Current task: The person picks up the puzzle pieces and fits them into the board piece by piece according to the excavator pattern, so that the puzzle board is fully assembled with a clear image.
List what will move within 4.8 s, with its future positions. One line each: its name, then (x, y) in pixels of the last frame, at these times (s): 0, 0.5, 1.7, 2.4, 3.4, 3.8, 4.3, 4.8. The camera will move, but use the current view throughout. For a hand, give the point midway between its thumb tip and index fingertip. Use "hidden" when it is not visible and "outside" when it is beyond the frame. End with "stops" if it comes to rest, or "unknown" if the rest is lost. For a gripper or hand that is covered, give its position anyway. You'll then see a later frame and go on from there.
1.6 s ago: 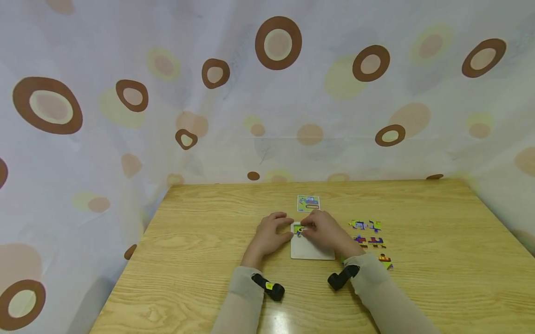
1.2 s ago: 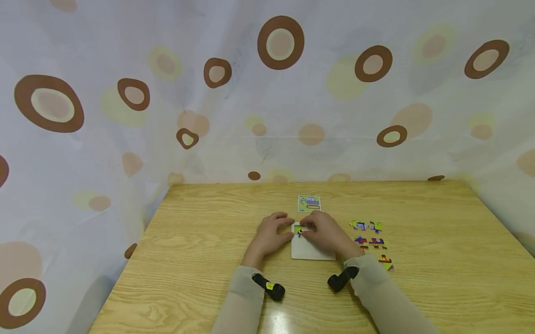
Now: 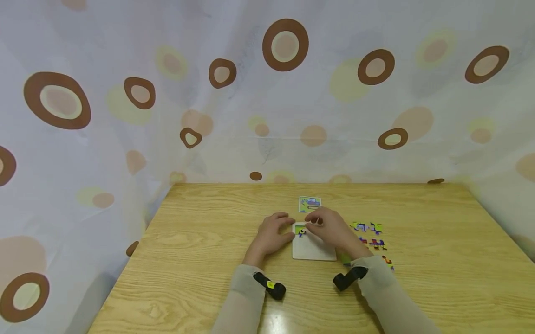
puzzle piece with blue excavator cab: (360, 226) (360, 226) (360, 226) (360, 226) (357, 221) (355, 220) (344, 219) (328, 218)
right hand: (310, 221) (322, 216) (358, 214) (364, 219) (359, 217) (355, 217) (345, 216) (331, 216)

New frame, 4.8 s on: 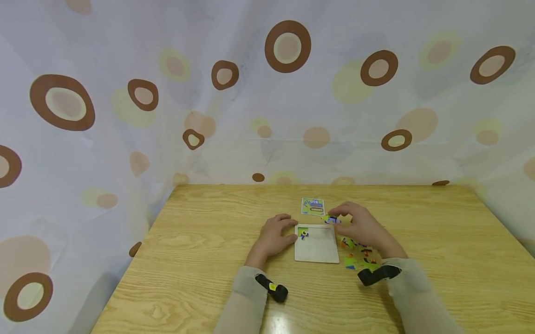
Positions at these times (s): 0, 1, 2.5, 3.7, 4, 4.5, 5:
puzzle piece with blue excavator cab: (331, 220) (318, 228) (315, 232) stops
right hand: (334, 218) (321, 227) (317, 231) (325, 219) (336, 217) (356, 218) (376, 221)

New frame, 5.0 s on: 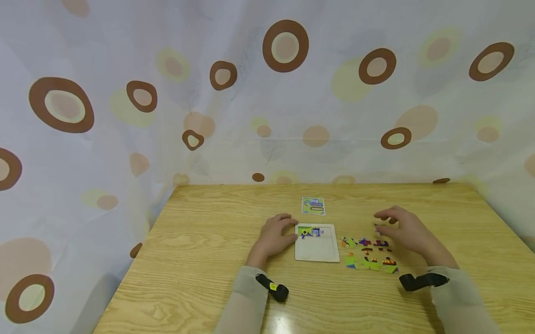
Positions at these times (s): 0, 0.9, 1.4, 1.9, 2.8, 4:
green corner puzzle piece with blue tabs: (380, 228) (382, 229) (381, 229) (381, 228) (372, 227) (334, 221)
right hand: (376, 219) (383, 226) (384, 225) (382, 225) (374, 225) (338, 220)

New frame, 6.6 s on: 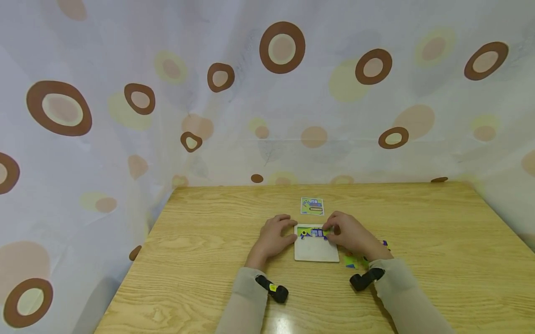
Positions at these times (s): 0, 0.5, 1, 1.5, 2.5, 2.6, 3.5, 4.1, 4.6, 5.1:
right hand: (328, 232) (328, 231) (334, 223) (342, 223) (348, 233) (348, 233) (348, 240) (348, 237) (347, 237) (338, 235)

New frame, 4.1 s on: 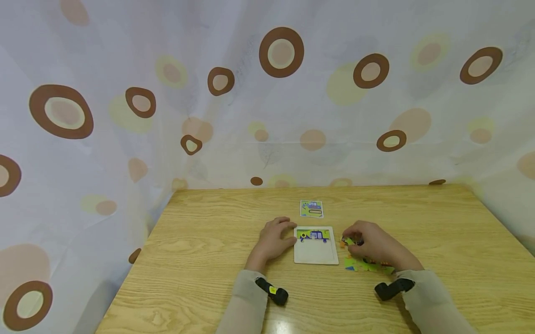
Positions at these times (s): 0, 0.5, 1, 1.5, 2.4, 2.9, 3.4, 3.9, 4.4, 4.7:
green and orange puzzle piece: (348, 243) (347, 243) (337, 240) (321, 235) (307, 241) stops
right hand: (347, 239) (346, 239) (337, 236) (323, 232) (309, 239) (306, 241) stops

